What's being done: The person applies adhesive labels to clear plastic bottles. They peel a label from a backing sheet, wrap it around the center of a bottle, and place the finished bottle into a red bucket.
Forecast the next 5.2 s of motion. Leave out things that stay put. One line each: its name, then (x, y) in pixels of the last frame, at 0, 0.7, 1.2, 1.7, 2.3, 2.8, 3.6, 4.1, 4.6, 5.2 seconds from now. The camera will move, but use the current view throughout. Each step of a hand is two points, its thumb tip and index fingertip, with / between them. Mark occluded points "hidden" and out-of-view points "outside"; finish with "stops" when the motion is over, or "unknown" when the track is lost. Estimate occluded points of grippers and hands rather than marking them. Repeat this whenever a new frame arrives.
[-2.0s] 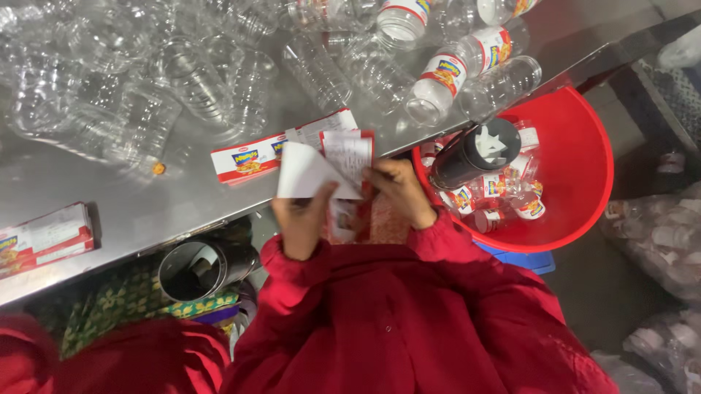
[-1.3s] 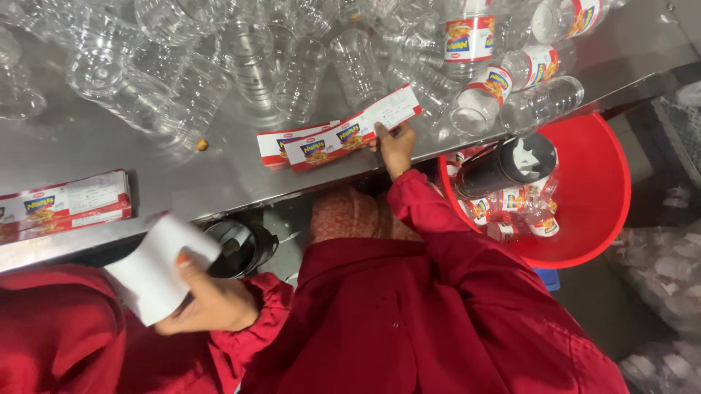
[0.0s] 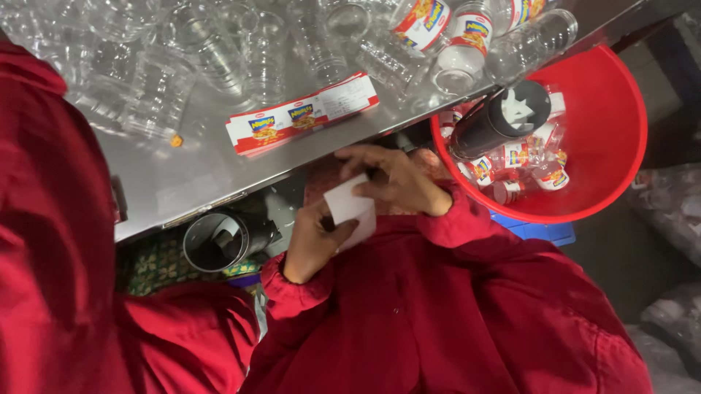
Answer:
red and white adhesive label: (350, 208) (359, 222) (330, 186) (336, 172) (345, 174) (353, 177) (358, 193) (370, 178) (418, 200) (413, 236)
clear plastic bottle: (264, 63) (264, 63) (264, 63) (264, 63) (264, 63) (264, 63) (264, 63) (264, 63) (264, 63) (392, 221)
left hand: (353, 223)/(351, 210) (356, 218)/(358, 209) (321, 203)/(305, 186) (343, 205)/(339, 183) (359, 213)/(337, 176) (363, 214)/(345, 175) (327, 202)/(334, 166) (346, 195)/(351, 163) (239, 113)/(253, 112) (360, 206)/(370, 190)
right hand: (358, 188)/(345, 159) (353, 214)/(353, 202) (374, 198)/(363, 176) (365, 207)/(371, 180) (378, 201)/(366, 194) (403, 170)/(398, 180) (527, 112)/(521, 101) (383, 216)/(376, 195) (429, 182)/(428, 185) (422, 217)/(421, 214)

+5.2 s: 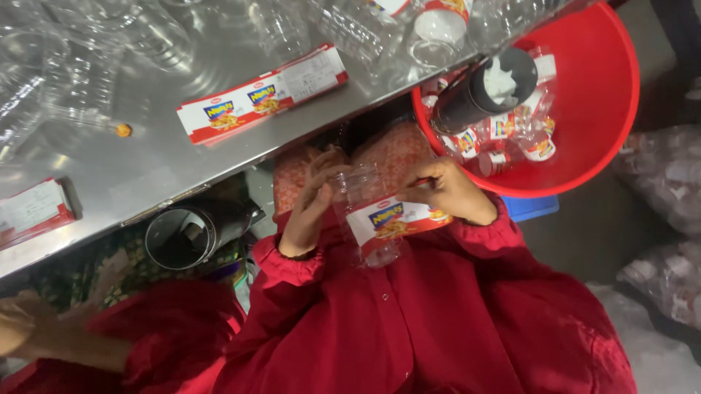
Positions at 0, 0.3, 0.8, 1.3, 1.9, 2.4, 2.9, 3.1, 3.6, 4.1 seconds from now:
red and white adhesive label: (394, 217) (381, 215) (377, 215) (371, 217) (332, 162) (341, 172) (349, 172) (343, 176) (594, 75) hidden
clear plastic bottle: (367, 216) (369, 219) (366, 218) (367, 220) (351, 163) (351, 174) (349, 180) (350, 180) (595, 76) hidden
left hand: (336, 190)/(347, 173) (358, 220)/(352, 176) (351, 216)/(350, 178) (348, 218)/(348, 180) (292, 171)/(306, 170) (307, 182)/(314, 181) (332, 203)/(326, 195) (334, 205)/(324, 200) (306, 138)/(285, 109) (297, 106)/(300, 97)
right hand: (404, 197)/(402, 193) (390, 196)/(394, 194) (385, 196)/(390, 191) (383, 195)/(395, 171) (374, 189)/(374, 156) (384, 202)/(367, 193) (369, 190)/(377, 176) (373, 179)/(397, 118) (607, 120)/(590, 95) (546, 105)/(531, 95)

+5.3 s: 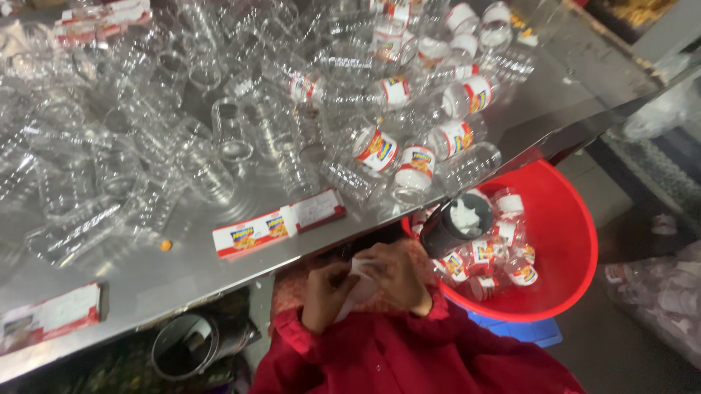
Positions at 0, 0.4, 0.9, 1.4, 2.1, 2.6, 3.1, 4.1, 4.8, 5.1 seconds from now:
red and white adhesive label: (359, 287) (362, 298) (368, 301) (373, 278) (306, 272) (330, 257) (332, 256) (339, 249) (333, 252) (338, 266)
white backing paper strip: hidden hidden hidden hidden hidden hidden hidden (370, 270) (442, 236) hidden
left hand: (355, 277)/(352, 272) (360, 279)/(360, 274) (363, 281)/(364, 274) (365, 279)/(362, 271) (286, 269)/(266, 243) (340, 285)/(324, 251) (347, 287)/(330, 256) (370, 285)/(331, 241) (331, 284)/(314, 240) (305, 275)/(318, 238)
right hand: (363, 270)/(358, 260) (359, 276)/(359, 269) (363, 287)/(364, 268) (383, 261)/(382, 259) (358, 280)/(354, 258) (347, 291)/(348, 276) (351, 283)/(354, 281) (378, 259)/(376, 268) (451, 221)/(442, 231) (461, 227)/(458, 221)

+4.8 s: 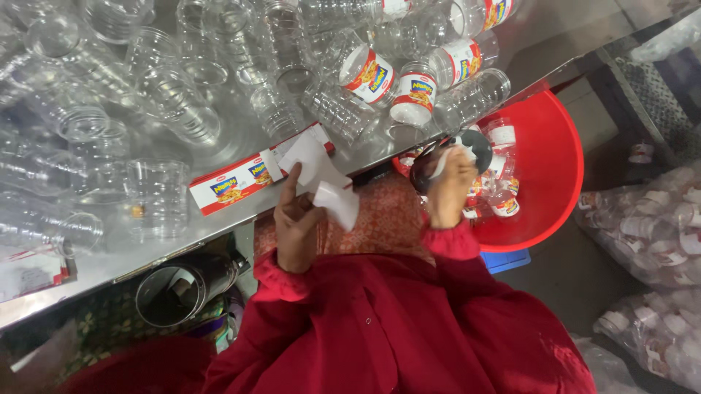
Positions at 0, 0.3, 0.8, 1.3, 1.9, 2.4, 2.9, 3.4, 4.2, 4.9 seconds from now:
red and white adhesive label: (323, 181) (329, 195) (336, 209) (355, 217) (397, 200) (364, 249) (358, 250) (355, 246) (349, 239) (315, 219)
clear plastic bottle: (157, 199) (157, 199) (157, 199) (157, 199) (224, 219) (342, 247) (345, 246) (344, 246) (344, 242) (303, 198)
left hand: (322, 216)/(301, 167) (292, 206)/(305, 163) (298, 210)/(312, 174) (226, 219)/(186, 216) (201, 227)/(201, 224) (328, 244)/(329, 215) (339, 255)/(334, 208) (340, 254)/(333, 207) (338, 247)/(321, 209) (270, 209)/(276, 217)
right hand: (456, 145)/(444, 157) (460, 149)/(458, 143) (441, 160)/(438, 159) (370, 196)/(369, 197) (402, 181)/(403, 183) (369, 232)/(372, 228) (366, 231)/(372, 224) (364, 227)/(369, 220) (366, 222)/(362, 212) (345, 239)/(347, 215)

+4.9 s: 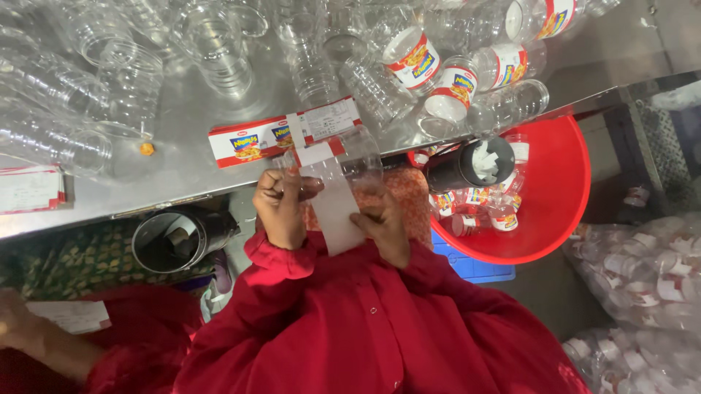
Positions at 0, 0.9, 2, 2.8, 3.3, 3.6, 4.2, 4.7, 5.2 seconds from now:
red and white adhesive label: (331, 192) (347, 185) hidden hidden hidden hidden hidden hidden hidden
clear plastic bottle: (331, 167) (346, 184) hidden hidden hidden hidden hidden hidden hidden
red and white adhesive label: hidden hidden (318, 116) (317, 113) (345, 90) (373, 185) (363, 208) (368, 203) (279, 163)
left hand: (293, 170)/(295, 179) (336, 207)/(327, 212) (315, 140)/(318, 134) (328, 128)/(320, 131) (346, 109)/(344, 116) (367, 194)/(371, 186) (357, 203)/(360, 192) (359, 208)/(361, 198) (273, 173)/(233, 147)
right hand: (353, 219)/(359, 197) (363, 188)/(382, 158) (542, 179)/(538, 169) (390, 145)/(399, 118) (397, 133)/(398, 114) (445, 145)/(434, 128) (362, 195)/(364, 178) (399, 166)/(393, 174) (352, 207)/(349, 185)

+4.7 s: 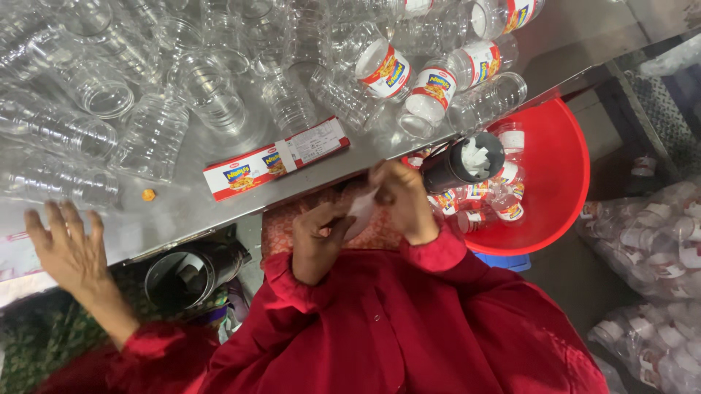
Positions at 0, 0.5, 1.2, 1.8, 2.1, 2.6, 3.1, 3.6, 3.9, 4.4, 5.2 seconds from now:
red and white adhesive label: (359, 212) (267, 188) (325, 189) (333, 187) (325, 194) (334, 200) (347, 205) (371, 220) (380, 215) (394, 207) (353, 241)
white backing paper strip: hidden hidden hidden (357, 221) (415, 178) hidden hidden hidden hidden hidden hidden
clear plastic bottle: (214, 93) (214, 93) (214, 93) (214, 93) (214, 93) (214, 93) (214, 93) (214, 93) (207, 125) (320, 214) (356, 238)
left hand: (351, 219)/(351, 209) (261, 199)/(218, 181) (336, 222)/(316, 180) (346, 223)/(326, 183) (320, 218)/(304, 179) (298, 209)/(308, 170) (321, 213)/(330, 174) (207, 90)/(191, 80) (222, 116)/(175, 103) (316, 194)/(297, 172) (338, 242)/(329, 202)
right hand: (385, 171)/(380, 179) (347, 218)/(341, 197) (342, 226)/(338, 211) (354, 210)/(351, 212) (419, 161)/(420, 161) (466, 156)/(461, 141) (377, 234)/(370, 208) (383, 203)/(383, 200) (389, 198)/(388, 198) (399, 191)/(399, 195) (363, 225)/(366, 220)

